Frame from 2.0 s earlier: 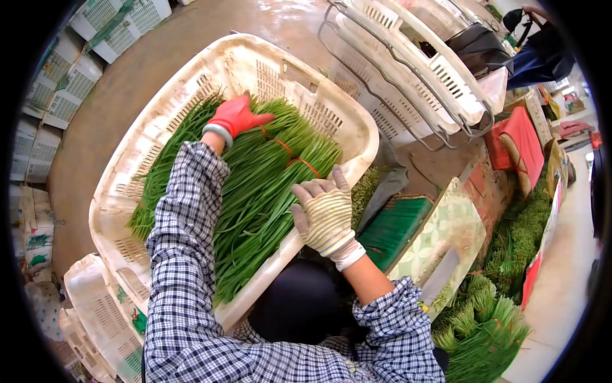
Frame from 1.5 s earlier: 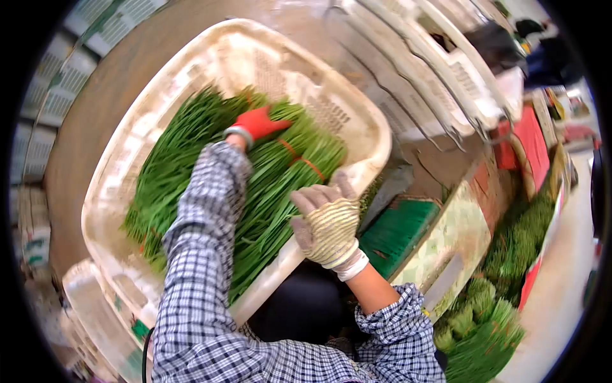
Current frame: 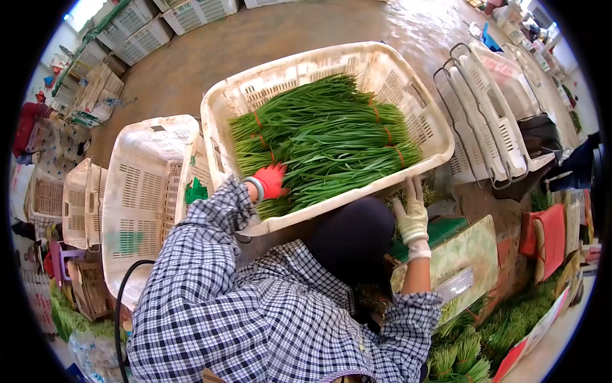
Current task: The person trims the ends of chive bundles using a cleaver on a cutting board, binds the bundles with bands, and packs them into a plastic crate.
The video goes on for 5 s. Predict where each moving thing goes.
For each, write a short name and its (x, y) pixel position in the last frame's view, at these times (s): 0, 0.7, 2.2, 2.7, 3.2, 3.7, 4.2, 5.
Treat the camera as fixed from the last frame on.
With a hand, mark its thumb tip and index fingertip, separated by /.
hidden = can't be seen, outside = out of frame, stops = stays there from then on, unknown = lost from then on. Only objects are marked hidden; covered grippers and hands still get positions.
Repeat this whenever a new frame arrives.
white plastic crate with chives: (325, 134) (317, 130) (375, 131) (372, 122) (374, 121) (336, 139) (317, 135) (323, 137)
banded chive bundle: hidden hidden outside outside outside hidden hidden (439, 288)
left hand: (287, 186)/(284, 165) (310, 222)/(304, 209) (334, 179)/(338, 173) (335, 180)/(338, 173) (335, 175)/(338, 168) (349, 206)/(343, 195) (353, 201)/(352, 179) (426, 321)/(439, 296)
right hand: (398, 201)/(408, 180) (397, 249)/(400, 245) outside outside outside (427, 344)/(430, 339) (415, 318)/(426, 305) (440, 323)/(440, 301)

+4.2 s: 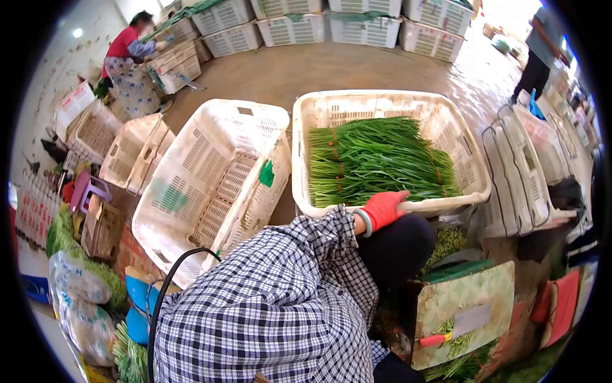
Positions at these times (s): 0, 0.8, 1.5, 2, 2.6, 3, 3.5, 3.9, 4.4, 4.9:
banded chive bundle: hidden (467, 294) (487, 294) (468, 295) (472, 304) (481, 290) (477, 351) (473, 312) (474, 306) (474, 306)
left hand: (407, 209)/(408, 192) (458, 313)/(467, 302) (462, 290)/(465, 284) (457, 278)/(460, 274) (457, 278)/(460, 276) (474, 282)/(476, 279) (451, 316)/(456, 315) (455, 321)/(462, 311) (458, 297)/(463, 289) (450, 304)/(458, 295)
right hand: (441, 325)/(449, 321) (462, 334)/(463, 317) (486, 313)/(502, 312) (472, 341)/(476, 332) (476, 347)/(476, 339) (461, 345)/(457, 337) (461, 352)/(464, 329) (477, 346)/(480, 327) (480, 344)/(483, 338) (518, 379)/(525, 377)

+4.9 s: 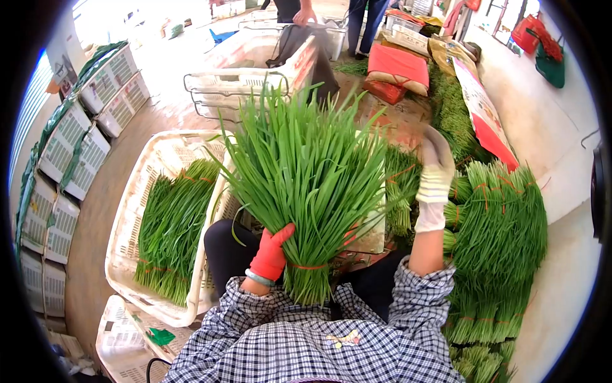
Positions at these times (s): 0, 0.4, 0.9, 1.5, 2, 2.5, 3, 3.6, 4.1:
banded chive bundle: (308, 196) (307, 196) (299, 183) (371, 151) (297, 186) (301, 136) (276, 194) (271, 194) (268, 193)
red-handled cleaver: hidden hidden (362, 215) hidden hidden (348, 197) (354, 207) (344, 209) (346, 212)
left hand: (290, 227)/(292, 211) (294, 229)/(296, 213) (278, 191)/(299, 185) (277, 190)/(277, 171) (308, 185)/(276, 108) (313, 156)/(309, 89) (318, 208)/(319, 184) (310, 171)/(309, 149) (331, 213)/(326, 172)
right hand: (420, 144)/(423, 132) (344, 140)/(347, 133) (369, 189)/(364, 141) (357, 178)/(396, 93) (307, 181)/(319, 128) (349, 220)/(367, 200) (357, 233)/(367, 213) (346, 236)/(353, 221) (349, 239)/(356, 223)

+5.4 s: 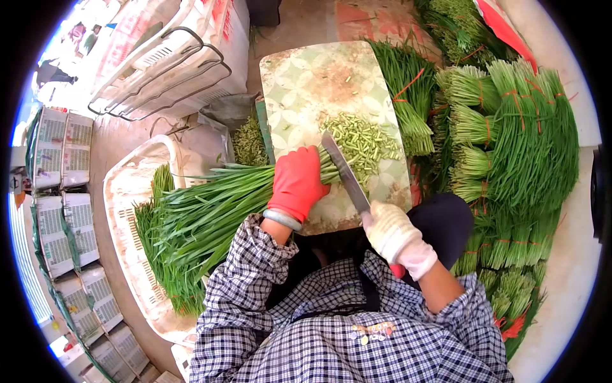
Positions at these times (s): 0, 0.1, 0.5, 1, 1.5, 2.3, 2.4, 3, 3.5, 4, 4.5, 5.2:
banded chive bundle: (239, 196) (239, 196) (237, 199) (226, 220) (287, 222) (230, 225) (239, 224) (249, 212) (264, 207) (263, 204) (246, 214) (251, 189)
red-handled cleaver: (354, 187) (333, 159) (327, 149) (339, 159) (353, 175) stops
left hand: (326, 182)/(312, 159) (327, 179)/(312, 159) (327, 179)/(309, 159) (324, 201)/(303, 153) (283, 289)/(239, 297) (239, 255)/(272, 224) (249, 255)/(269, 225) (252, 244)/(271, 222) (258, 246)/(280, 229) (264, 246)/(284, 230) (264, 250)/(270, 226) (252, 252)/(243, 228)
right hand: (360, 208)/(364, 209) (346, 191)/(353, 196) (344, 181)/(343, 182) (347, 170)/(348, 168) (350, 253)/(293, 223) (318, 297)/(306, 288) (332, 277)/(325, 257) (255, 229)/(260, 174) (187, 203)/(159, 190) (198, 176)/(198, 162) (244, 216)/(244, 156) (303, 153)/(301, 135)

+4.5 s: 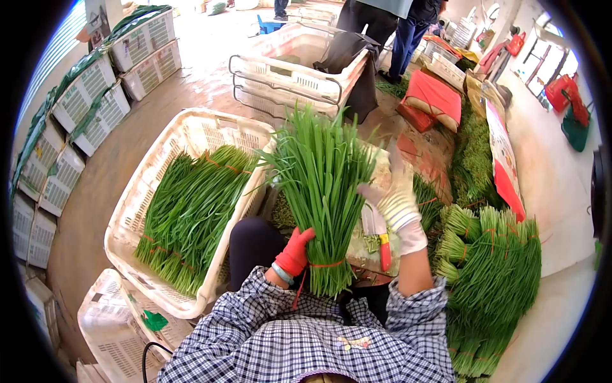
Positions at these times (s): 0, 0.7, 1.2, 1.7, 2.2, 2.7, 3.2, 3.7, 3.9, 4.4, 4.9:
banded chive bundle: (320, 201) (329, 192) (342, 194) (441, 206) (386, 239) (392, 236) (430, 231) (411, 257) (401, 255) (372, 160) (239, 120)
left hand: (316, 229)/(325, 221) (311, 224)/(309, 209) (322, 195)/(342, 190) (348, 192)/(347, 166) (387, 219)/(385, 186) (407, 245)/(403, 176) (335, 271)/(336, 242) (432, 291)/(414, 190) (423, 275)/(395, 182) (384, 228)/(333, 128) (259, 188)/(272, 147)
right hand: (363, 180)/(372, 161) (364, 195)/(367, 186) (410, 232)/(442, 203) (448, 185)/(458, 150) (399, 191)/(414, 155) (400, 230)/(445, 186) (448, 225)/(478, 193) (434, 235)/(472, 181) (417, 227)/(464, 168) (383, 210)/(420, 158) (296, 222)/(353, 102)

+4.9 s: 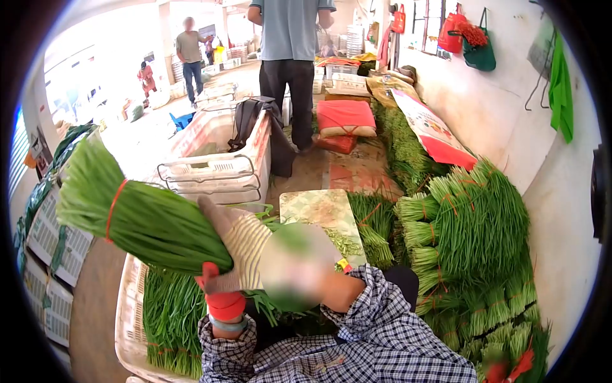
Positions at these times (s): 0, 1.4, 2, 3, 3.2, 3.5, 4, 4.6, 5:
white plastic crate with chives: (172, 311) (172, 311) (173, 306) (198, 311) stops
banded chive bundle: (163, 228) (75, 304) (112, 329) (137, 306) (124, 287) (154, 283) (165, 286) (165, 283) (169, 291)
left hand: (196, 266)/(199, 235) (86, 326)/(78, 309) (106, 331)/(107, 312) (145, 331)/(138, 319) (126, 304)/(118, 291) (159, 282)/(155, 273) (165, 279)/(161, 273) (163, 284)/(166, 278) (165, 287)/(159, 282)
right hand: (213, 277)/(211, 190) (304, 251)/(293, 228) (189, 254)/(187, 244) (165, 293)/(170, 283) (167, 292)/(170, 282) (170, 293)/(171, 281) (170, 292)/(173, 281) (173, 294)/(173, 281) (176, 294)/(174, 283)

